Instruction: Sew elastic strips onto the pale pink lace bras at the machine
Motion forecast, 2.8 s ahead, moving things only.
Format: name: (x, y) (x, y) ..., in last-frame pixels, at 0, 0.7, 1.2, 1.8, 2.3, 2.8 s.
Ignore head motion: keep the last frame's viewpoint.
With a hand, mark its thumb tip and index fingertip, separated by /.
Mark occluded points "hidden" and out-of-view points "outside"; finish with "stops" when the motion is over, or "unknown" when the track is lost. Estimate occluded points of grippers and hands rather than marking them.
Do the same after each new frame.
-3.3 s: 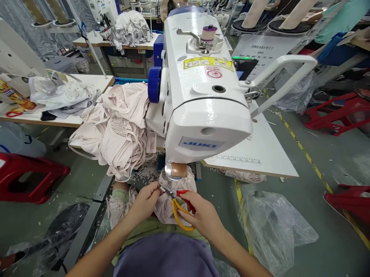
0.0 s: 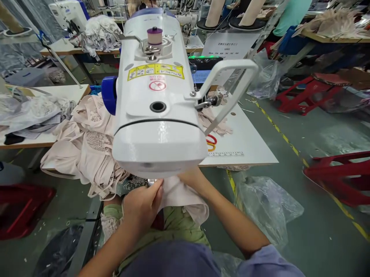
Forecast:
pale pink lace bra: (180, 197) (181, 195) (181, 193) (181, 193) (185, 193) (173, 211)
left hand: (159, 187)/(160, 180) (158, 186)/(159, 182) (157, 187)/(155, 181) (161, 188)/(160, 183) (163, 190)/(165, 184) (150, 194)/(154, 189)
right hand: (168, 163)/(169, 164) (168, 160)/(168, 162) (165, 160)/(167, 163) (168, 161)/(171, 164) (172, 161)/(174, 162) (177, 175)/(171, 179)

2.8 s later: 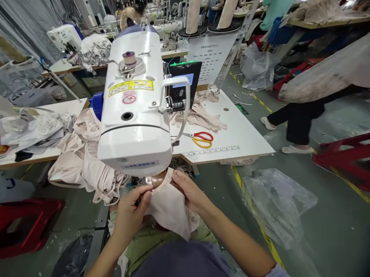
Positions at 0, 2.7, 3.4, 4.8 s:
pale pink lace bra: (171, 208) (177, 218) (164, 244) (166, 236)
pale pink elastic strip: hidden hidden (178, 184) (173, 200)
left hand: (148, 193)/(152, 189) (169, 214)/(172, 220) (159, 213)/(160, 217) (163, 212)/(161, 225)
right hand: (171, 174)/(167, 178) (192, 122)/(194, 125) (172, 197)/(169, 185) (167, 212)/(163, 214)

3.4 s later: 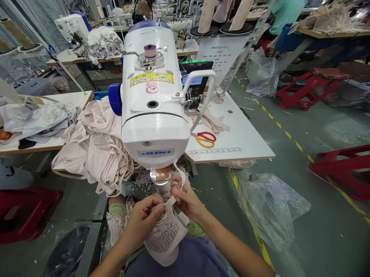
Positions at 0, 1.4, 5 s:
pale pink lace bra: (166, 232) (168, 225) (173, 189)
pale pink elastic strip: (182, 178) (176, 193) hidden
left hand: (162, 204)/(163, 209) (166, 203)/(163, 216) (159, 185)/(164, 178)
right hand: (176, 190)/(173, 179) (170, 204)/(166, 206) (164, 156)/(167, 157)

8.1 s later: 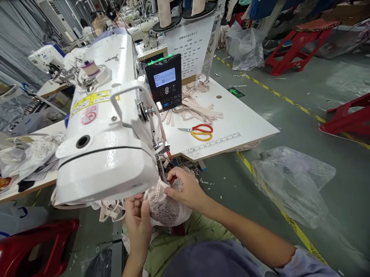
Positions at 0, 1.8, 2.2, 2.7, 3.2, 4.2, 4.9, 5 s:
pale pink lace bra: (166, 205) (164, 239) (169, 231) (177, 235) (160, 223) (150, 244) (156, 221) (158, 220)
pale pink elastic strip: hidden (79, 245) (130, 239) (164, 234) (164, 230) (165, 221) (174, 219) (178, 219)
left hand: (144, 199)/(142, 197) (28, 244)/(26, 245) (119, 221)/(126, 227) (166, 232)/(163, 244) (157, 227)/(176, 217) (154, 220)/(162, 224) (166, 222)/(168, 212) (167, 225)/(171, 216)

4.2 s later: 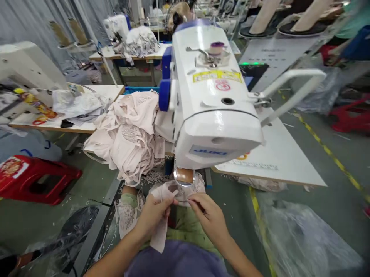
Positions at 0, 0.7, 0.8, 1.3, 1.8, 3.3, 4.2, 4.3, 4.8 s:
pale pink lace bra: (162, 212) (172, 197) (173, 198) (172, 196) (172, 198) (180, 201) (181, 180) (175, 178) (180, 179)
pale pink elastic strip: (181, 202) (189, 204) (192, 206) (191, 207) (191, 202) (197, 212) (184, 173) (182, 173) (191, 177)
left hand: (174, 195)/(176, 202) (182, 202)/(185, 196) (183, 205)/(187, 200) (184, 204)/(186, 202) (184, 202)/(186, 197) (193, 197)/(190, 202) (172, 203)/(172, 173) (179, 199)/(185, 179) (177, 191)/(187, 176)
right hand: (192, 201)/(189, 201) (186, 203)/(186, 205) (189, 206)/(189, 209) (186, 205)/(188, 211) (187, 203)/(186, 206) (192, 201)/(194, 206) (198, 181)/(198, 184) (198, 177)/(201, 179) (197, 173)/(192, 171)

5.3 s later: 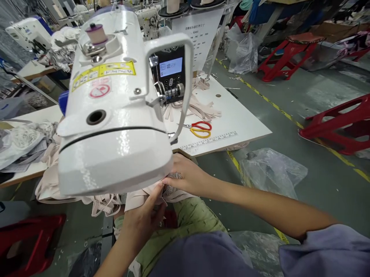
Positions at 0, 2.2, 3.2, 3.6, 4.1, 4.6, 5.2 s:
pale pink lace bra: (151, 195) (178, 200) (161, 196) (165, 210) (198, 231) (169, 211) (168, 202)
left hand: (159, 203)/(161, 183) (161, 201)/(157, 183) (162, 202)/(145, 184) (192, 230)/(173, 206) (177, 231)/(181, 212) (169, 205)/(168, 219) (163, 204)/(165, 219)

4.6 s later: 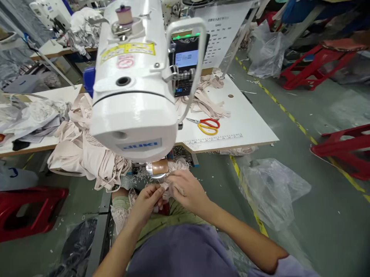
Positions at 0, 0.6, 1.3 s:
red and yellow scissors: (206, 125) (206, 125) (209, 147)
left hand: (165, 187)/(162, 199) (160, 186)/(159, 199) (151, 186)/(154, 196)
right hand: (173, 186)/(166, 182) (165, 191)/(163, 191) (211, 154)/(212, 149)

